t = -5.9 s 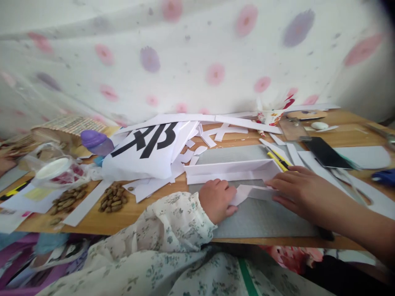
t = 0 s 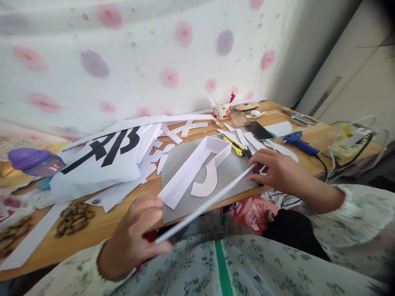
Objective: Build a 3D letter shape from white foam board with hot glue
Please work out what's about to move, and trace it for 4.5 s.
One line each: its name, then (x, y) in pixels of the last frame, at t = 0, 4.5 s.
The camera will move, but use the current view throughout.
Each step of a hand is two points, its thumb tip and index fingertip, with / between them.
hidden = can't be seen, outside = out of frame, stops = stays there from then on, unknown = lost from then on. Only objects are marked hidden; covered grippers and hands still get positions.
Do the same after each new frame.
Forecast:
bendable white foam strip: (207, 204) (190, 186)
left hand: (165, 230)/(160, 210) (174, 213)/(192, 190)
right hand: (248, 175)/(251, 167) (194, 187)/(193, 174)

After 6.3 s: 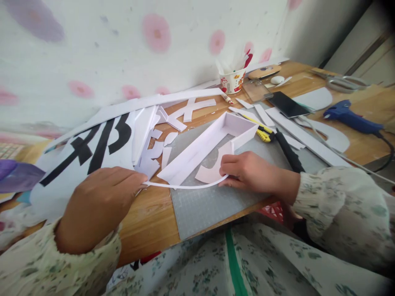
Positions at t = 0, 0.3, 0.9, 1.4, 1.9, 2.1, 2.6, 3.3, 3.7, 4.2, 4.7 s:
bendable white foam strip: (190, 187) (196, 186) (197, 183) (195, 177) (239, 154) (236, 136) (248, 163) (252, 173) stops
black utility knife: (289, 152) (289, 152) (289, 152) (289, 152) (289, 152) (289, 152) (312, 160) (321, 220) (284, 211) (263, 210) (250, 199)
right hand: (220, 181)/(226, 181) (223, 180)/(226, 182) (223, 181)/(227, 184) (221, 180)/(225, 178) (293, 116)/(290, 101) (307, 105)/(308, 86) (304, 153)/(293, 138) (312, 215)/(284, 210) (283, 220)/(269, 201) (286, 226)/(254, 191) (285, 226)/(250, 194)

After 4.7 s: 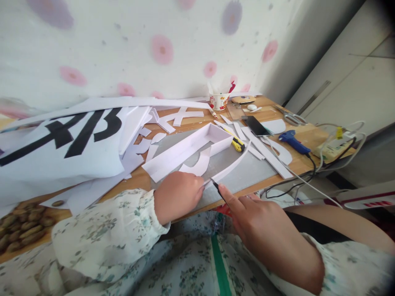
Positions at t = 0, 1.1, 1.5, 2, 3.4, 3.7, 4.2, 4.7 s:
bendable white foam strip: (223, 173) (225, 173) (225, 172) (225, 172) (225, 172) (228, 170) (231, 168) (231, 168)
black utility knife: (220, 191) (222, 199) (222, 200) stops
short white foam offcut: hidden hidden hidden hidden hidden hidden (199, 181) (167, 135)
left hand: (203, 186)/(195, 194) (201, 186)/(194, 195) (202, 186)/(194, 195) (202, 186)/(194, 194) (202, 187)/(194, 194) (202, 186)/(194, 194) (200, 183)/(191, 192) (165, 138)/(159, 142)
right hand: (243, 214)/(220, 188) (234, 211)/(218, 188) (233, 211)/(216, 188) (232, 210)/(215, 188) (226, 208)/(214, 189) (226, 208)/(215, 190) (229, 208)/(216, 190) (229, 210)/(216, 191)

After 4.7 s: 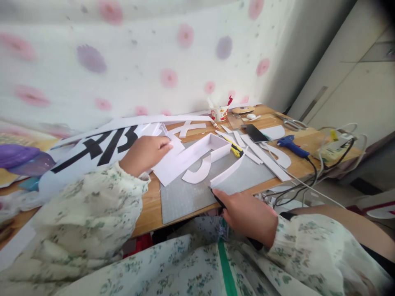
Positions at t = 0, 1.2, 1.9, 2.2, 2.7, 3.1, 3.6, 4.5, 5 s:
bendable white foam strip: (228, 171) (203, 168) (224, 188) (224, 185) (209, 185) (200, 186) (194, 181) (196, 181) (198, 179)
black utility knife: (220, 201) hidden (246, 164) stops
left hand: (172, 147)/(167, 150) (191, 179)/(193, 179) (201, 206)/(205, 210) (200, 202)/(205, 206) (180, 197)/(189, 193) (172, 179)/(177, 176) (173, 176)/(173, 165) (174, 179)/(174, 167) (175, 181)/(177, 165)
right hand: (228, 208)/(216, 192) (226, 173)/(218, 161) (213, 194)/(218, 205) (213, 195)/(214, 203) (224, 173)/(220, 164) (210, 180)/(216, 179) (201, 178)/(211, 178) stops

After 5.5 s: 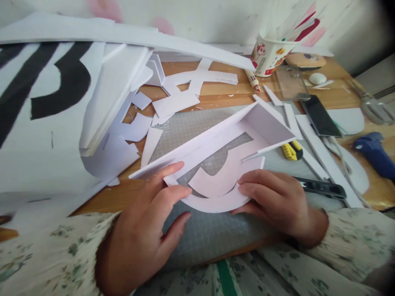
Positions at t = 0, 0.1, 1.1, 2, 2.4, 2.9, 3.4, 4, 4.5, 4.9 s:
bendable white foam strip: (219, 203) (220, 204) (219, 202) (252, 216) (252, 198) (267, 203) (269, 205) (269, 206) (269, 205) (273, 211)
black utility knife: (318, 188) (318, 188) (318, 188) (304, 186) (297, 185) outside outside (264, 274) (253, 259) (252, 259)
left hand: (179, 208)/(188, 194) (179, 208)/(187, 196) (178, 205)/(189, 190) (195, 236)/(205, 230) (210, 228)/(204, 225) (235, 237)/(213, 239) (237, 241)/(211, 235) (241, 248)/(212, 236) (236, 242)/(211, 239) (233, 243)/(208, 249)
right hand: (234, 208)/(245, 198) (235, 209)/(245, 199) (231, 207)/(241, 196) (272, 210)/(279, 200) (296, 191)/(290, 175) (307, 291)/(286, 242) (285, 295)/(259, 244) (275, 280)/(248, 232) (265, 268)/(238, 223) (261, 264)/(236, 222)

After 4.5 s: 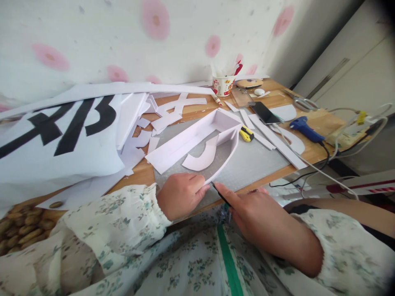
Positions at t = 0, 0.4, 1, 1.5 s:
bendable white foam strip: (226, 161) (226, 161) (230, 155) (210, 148)
black utility knife: (225, 199) (226, 199) (273, 168) (252, 162)
left hand: (210, 185)/(198, 193) (207, 184)/(195, 196) (217, 183)/(210, 176) (181, 166)/(178, 172)
right hand: (239, 209)/(217, 184) (236, 207)/(216, 185) (273, 171)/(255, 161) (249, 154)/(242, 137)

